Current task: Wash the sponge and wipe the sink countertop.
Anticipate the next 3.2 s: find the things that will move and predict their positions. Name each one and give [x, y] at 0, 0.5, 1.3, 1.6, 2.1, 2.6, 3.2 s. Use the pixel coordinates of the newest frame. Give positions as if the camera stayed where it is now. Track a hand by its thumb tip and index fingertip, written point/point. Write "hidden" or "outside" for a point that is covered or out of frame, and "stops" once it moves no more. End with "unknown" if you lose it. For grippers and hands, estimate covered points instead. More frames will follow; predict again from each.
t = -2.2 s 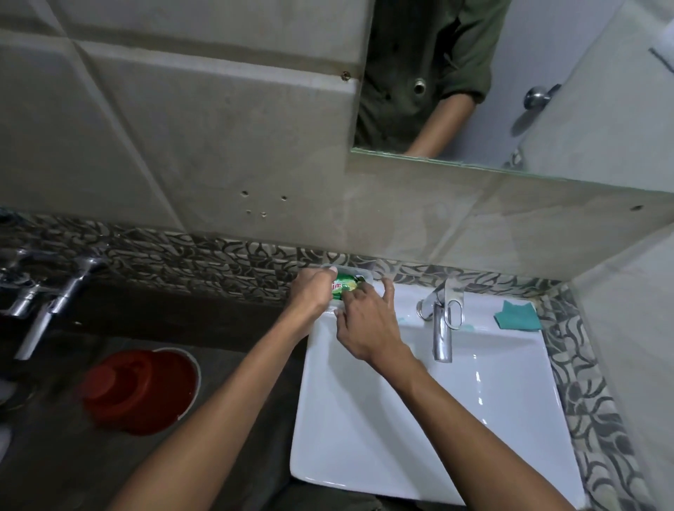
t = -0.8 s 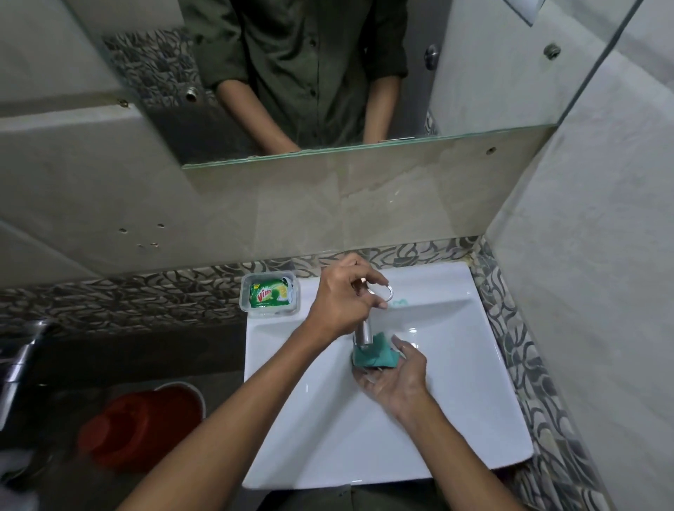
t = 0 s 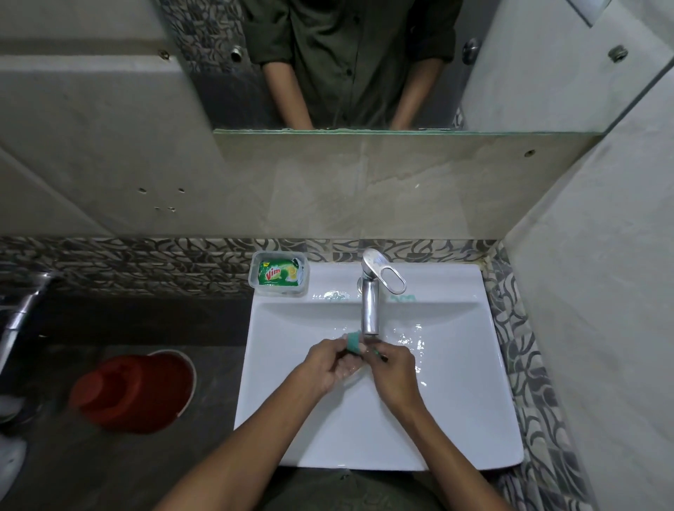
teal sponge cloth: [356, 345] [383, 356] [368, 350] [387, 351] [482, 287] [432, 273] [444, 281]
left hand: [347, 342]/[362, 344] [369, 360]/[369, 341] [363, 346]/[367, 338] [381, 357]/[385, 344] [394, 348]/[412, 345] [382, 269]/[405, 267] [392, 257]/[402, 257]
right hand: [363, 347]/[357, 346] [398, 353]/[394, 356] [392, 276]/[386, 275] [410, 329]/[407, 330] [474, 286]/[468, 289] [431, 291]/[441, 272] [458, 305]/[448, 277]

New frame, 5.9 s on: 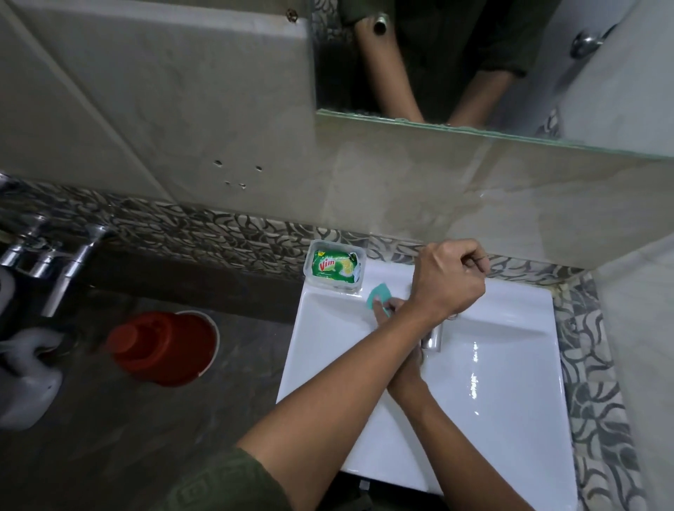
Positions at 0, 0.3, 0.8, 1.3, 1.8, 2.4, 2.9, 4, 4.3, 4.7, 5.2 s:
teal sponge cloth: [379, 297] [394, 303] [388, 295] [495, 316] [473, 309] [446, 301] [421, 318] [386, 346] [406, 356] [411, 356] [420, 365]
chrome faucet lever handle: [449, 291] [449, 291] [449, 291] [449, 291] [449, 291] [449, 291] [449, 291] [468, 292] stops
left hand: [458, 273]/[478, 268] [343, 271]/[361, 261] [310, 280]/[328, 273] [311, 278]/[328, 274] [314, 278]/[328, 275] [319, 280]/[332, 277] [317, 280]/[333, 275] [453, 310]/[435, 295] [397, 350]/[397, 346] [397, 345]/[403, 347] [417, 353]/[425, 349]
right hand: [369, 341]/[364, 321] [393, 327]/[394, 299] [386, 313]/[384, 301] [501, 343]/[499, 319] [472, 313]/[449, 301] [432, 339]/[438, 308] [406, 332]/[417, 308] [414, 344]/[406, 344] [408, 345]/[402, 341] [419, 360]/[413, 355] [475, 322]/[465, 309]

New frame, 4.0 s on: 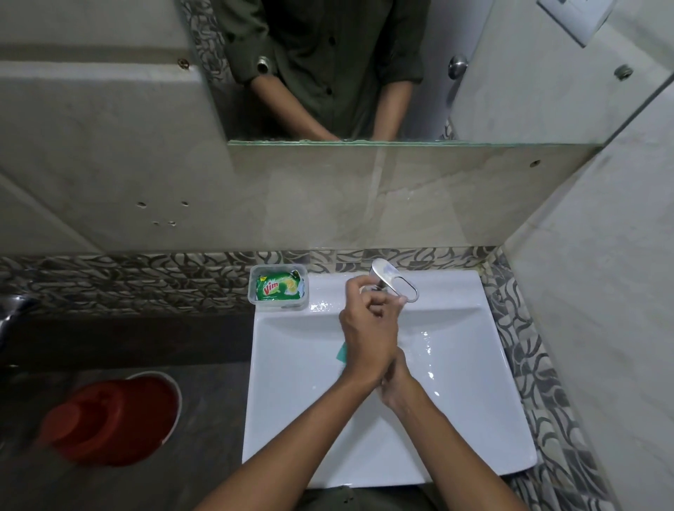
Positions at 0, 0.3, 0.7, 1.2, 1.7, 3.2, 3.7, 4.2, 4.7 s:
teal sponge cloth: [344, 353] [366, 358] [370, 357] [379, 363] [378, 354] hidden [410, 379] [421, 369] [457, 328]
left hand: [392, 302]/[374, 292] [356, 354]/[355, 350] [355, 349]/[361, 350] [374, 353]/[381, 347] [380, 346]/[378, 340] [344, 379]/[365, 374] [388, 378]/[396, 364] [404, 359]/[407, 361] [437, 333]/[428, 311]
right hand: [370, 345]/[362, 346] [366, 347]/[359, 345] [378, 359]/[371, 355] [416, 310]/[406, 300] [402, 318]/[387, 321] [423, 327]/[425, 356] [409, 347]/[404, 361] [441, 374]/[434, 353] [486, 339]/[479, 318]

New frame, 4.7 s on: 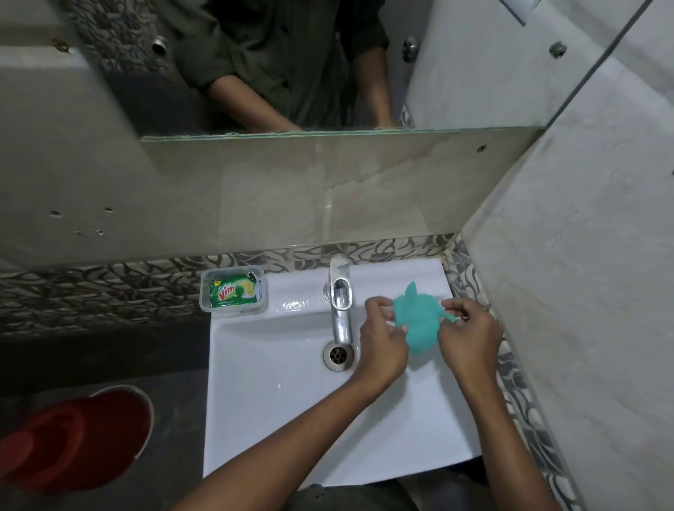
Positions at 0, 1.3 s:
teal sponge cloth: [419, 319] [424, 274]
left hand: [400, 325]/[390, 304] [403, 305]/[396, 298]
right hand: [448, 327]/[441, 308] [411, 295]/[416, 272]

